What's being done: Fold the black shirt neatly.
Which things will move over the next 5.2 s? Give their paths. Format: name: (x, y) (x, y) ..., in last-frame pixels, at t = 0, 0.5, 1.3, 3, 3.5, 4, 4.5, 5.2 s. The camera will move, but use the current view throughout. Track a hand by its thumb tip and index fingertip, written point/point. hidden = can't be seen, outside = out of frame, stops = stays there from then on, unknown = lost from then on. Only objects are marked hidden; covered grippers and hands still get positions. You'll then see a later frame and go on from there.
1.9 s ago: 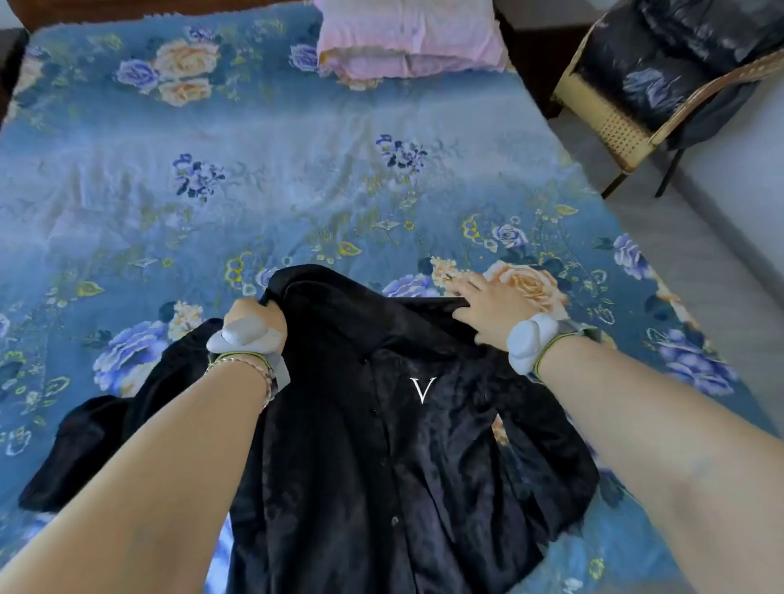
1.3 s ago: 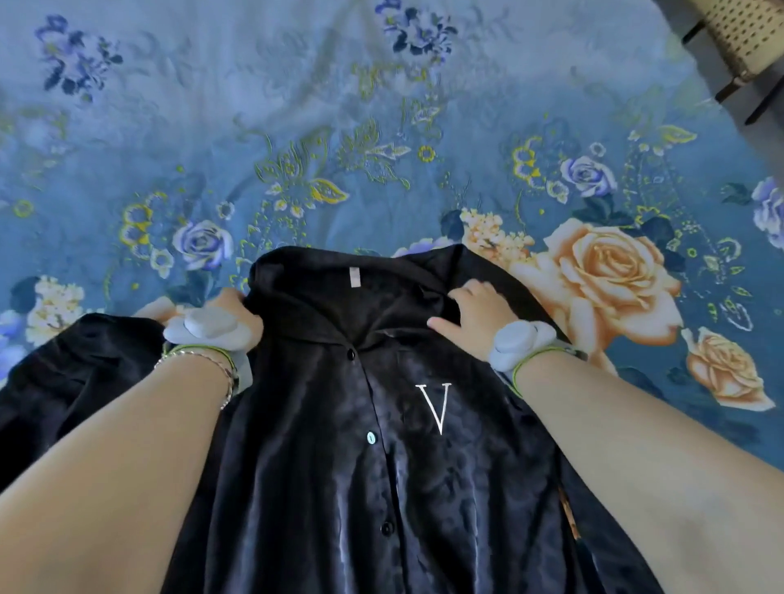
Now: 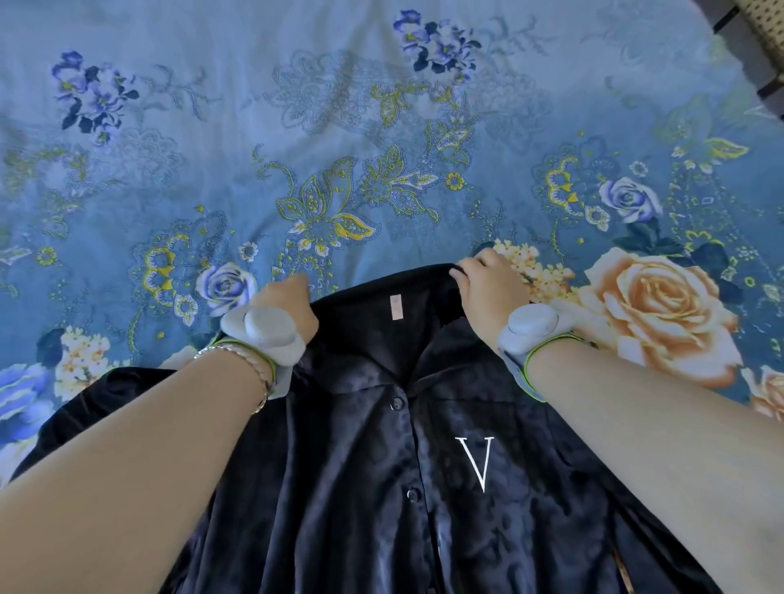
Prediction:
black button-up shirt: (410, 472) (411, 468) (395, 447) outside outside outside (401, 542) (414, 556)
left hand: (291, 311)/(305, 298) (334, 293)/(338, 294) (318, 270)/(310, 269) outside outside (371, 534)/(385, 502) (199, 418)/(203, 396) (300, 509)/(287, 474)
right hand: (453, 265)/(463, 276) (454, 273)/(457, 272) (413, 299)/(410, 277) outside outside (493, 527)/(488, 541) (494, 393)/(481, 372) (480, 401)/(469, 350)

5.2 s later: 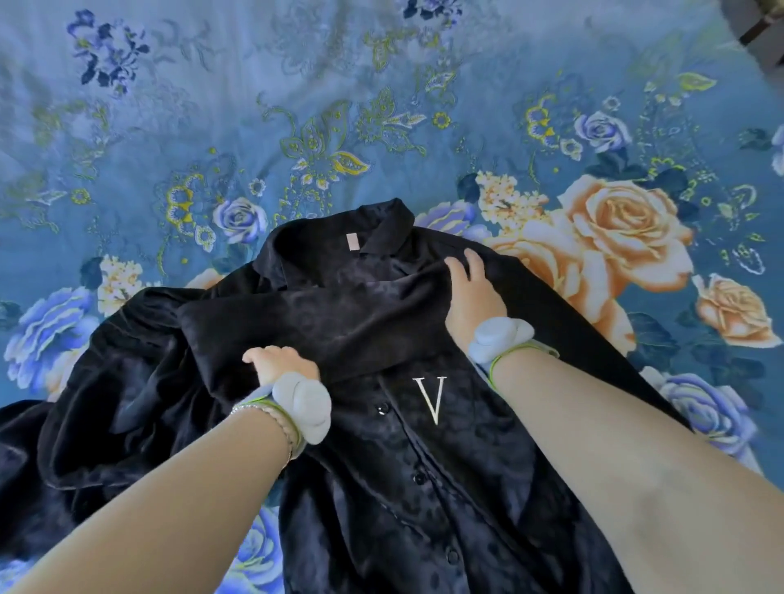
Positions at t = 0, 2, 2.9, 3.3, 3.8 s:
black button-up shirt: (404, 423) (402, 400) (399, 394) (435, 347) (444, 448)
left hand: (309, 387)/(298, 367) (282, 323)/(268, 314) (297, 325)/(251, 265) (320, 222)/(312, 225) (317, 402)/(310, 407)
right hand: (460, 302)/(450, 261) (489, 291)/(507, 254) (431, 278)/(452, 252) (517, 184)/(523, 184) (547, 370)/(544, 375)

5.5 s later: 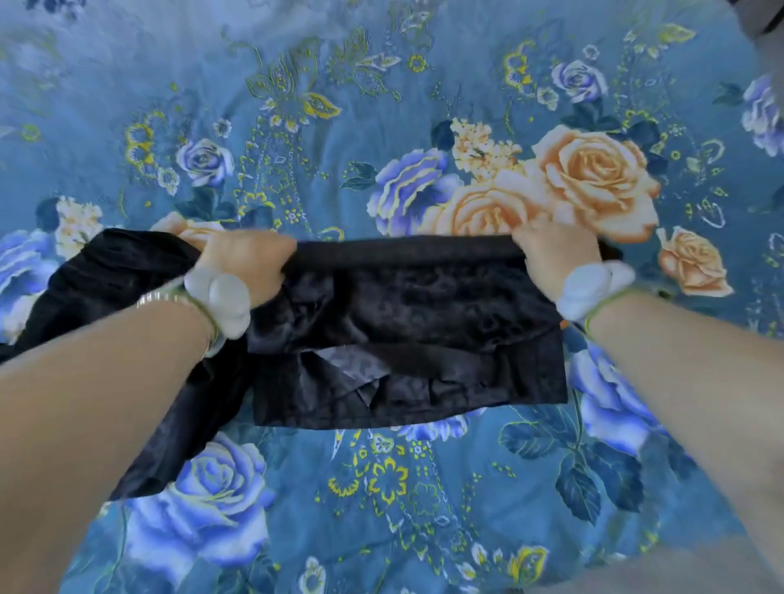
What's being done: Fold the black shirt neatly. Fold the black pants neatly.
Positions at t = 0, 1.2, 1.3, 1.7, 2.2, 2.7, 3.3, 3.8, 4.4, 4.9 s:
black button-up shirt: (410, 331) (434, 358) (438, 359) (432, 360) (516, 353) (498, 354) (638, 315) (596, 324) (628, 304) (628, 304)
black pants: (129, 294) (129, 294) (129, 294) (129, 294) (129, 294) (129, 294) (129, 294) (129, 294) (129, 294) (75, 375)
left hand: (274, 268)/(274, 259) (296, 358)/(215, 377) (298, 353)/(230, 382) (308, 383)/(305, 402) (465, 361)/(444, 338) (470, 354)/(428, 321) (639, 307)/(621, 291) (580, 322)/(546, 314) (332, 354)/(328, 358) (94, 425)/(76, 369)
right hand: (545, 244)/(529, 240) (383, 323)/(402, 284) (388, 331)/(408, 296) (411, 385)/(407, 367) (456, 324)/(453, 327) (558, 324)/(597, 318) (751, 274)/(754, 268) (637, 306)/(650, 283) (391, 307)/(387, 314) (157, 356)/(247, 330)

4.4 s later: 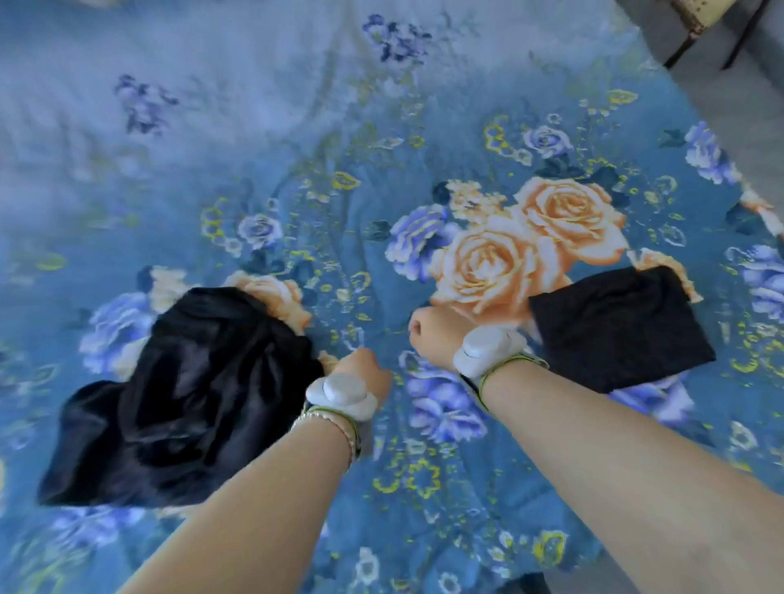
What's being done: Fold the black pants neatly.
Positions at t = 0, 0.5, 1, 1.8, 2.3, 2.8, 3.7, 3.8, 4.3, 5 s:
black pants: (190, 398) (274, 379) (262, 390) (190, 357) (213, 363) (205, 332) (109, 158) (130, 188) (175, 258) (183, 241)
left hand: (376, 367)/(372, 372) (199, 435)/(182, 394) (100, 362)/(124, 378) outside outside unknown
right hand: (418, 328)/(415, 335) (242, 380)/(307, 357) (98, 396)/(104, 371) outside unknown

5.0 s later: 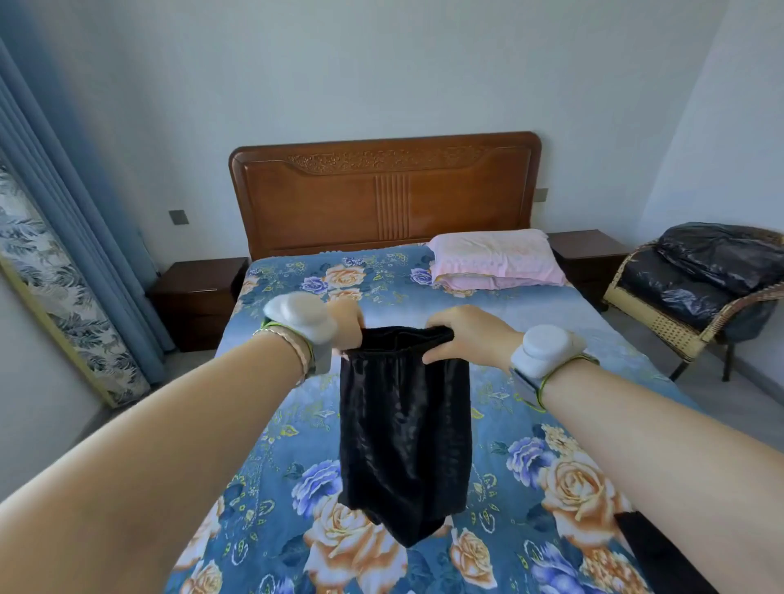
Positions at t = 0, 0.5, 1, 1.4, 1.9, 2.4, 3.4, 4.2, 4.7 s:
black pants: (404, 429) (425, 453) (414, 395) (401, 282) (380, 328) (399, 281) (424, 469) outside (450, 574)
left hand: (351, 332)/(360, 343) (381, 370)/(400, 369) (394, 264)/(392, 269) (403, 63)/(362, 77) (368, 183)/(365, 187) (389, 145)/(379, 142) (412, 524)/(401, 527) outside (423, 520)/(418, 529)
right hand: (420, 357)/(430, 345) (424, 369)/(468, 375) (437, 273)/(448, 269) (441, 52)/(465, 53) (420, 182)/(431, 183) (431, 143)/(442, 139) (473, 538)/(485, 535) outside (474, 509)/(476, 501)

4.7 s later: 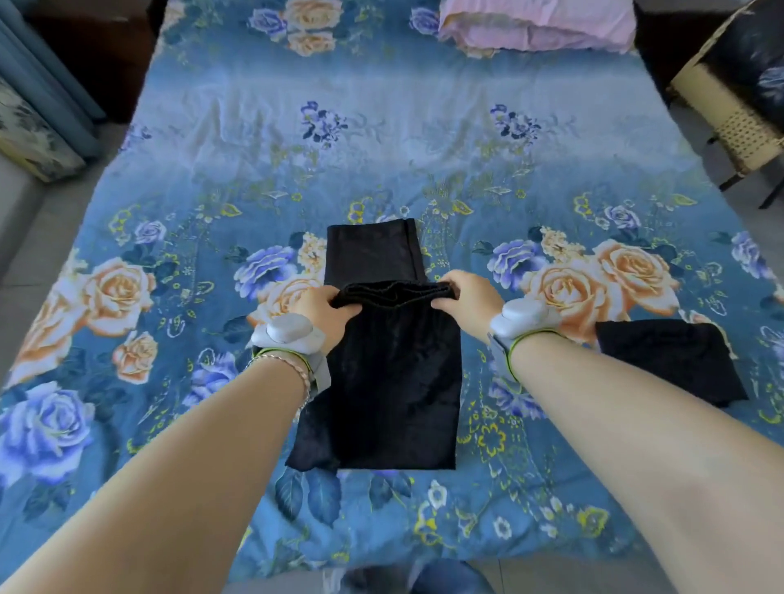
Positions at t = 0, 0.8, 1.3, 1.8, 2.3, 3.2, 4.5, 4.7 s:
black pants: (386, 361) (373, 324) (376, 320) (372, 338) (368, 316) (369, 273) (378, 380) (410, 352)
left hand: (360, 305)/(348, 313) (344, 284)/(308, 276) (338, 395)/(322, 407) (326, 381)/(325, 384) (305, 288)/(305, 308) (342, 268)/(323, 265) (349, 359)/(329, 374) (389, 323)/(361, 338)
right hand: (430, 298)/(434, 289) (401, 269)/(425, 264) (410, 385)/(426, 398) (421, 380)/(439, 391) (423, 280)/(426, 303) (403, 268)/(406, 262) (411, 359)/(423, 369) (453, 335)/(468, 349)

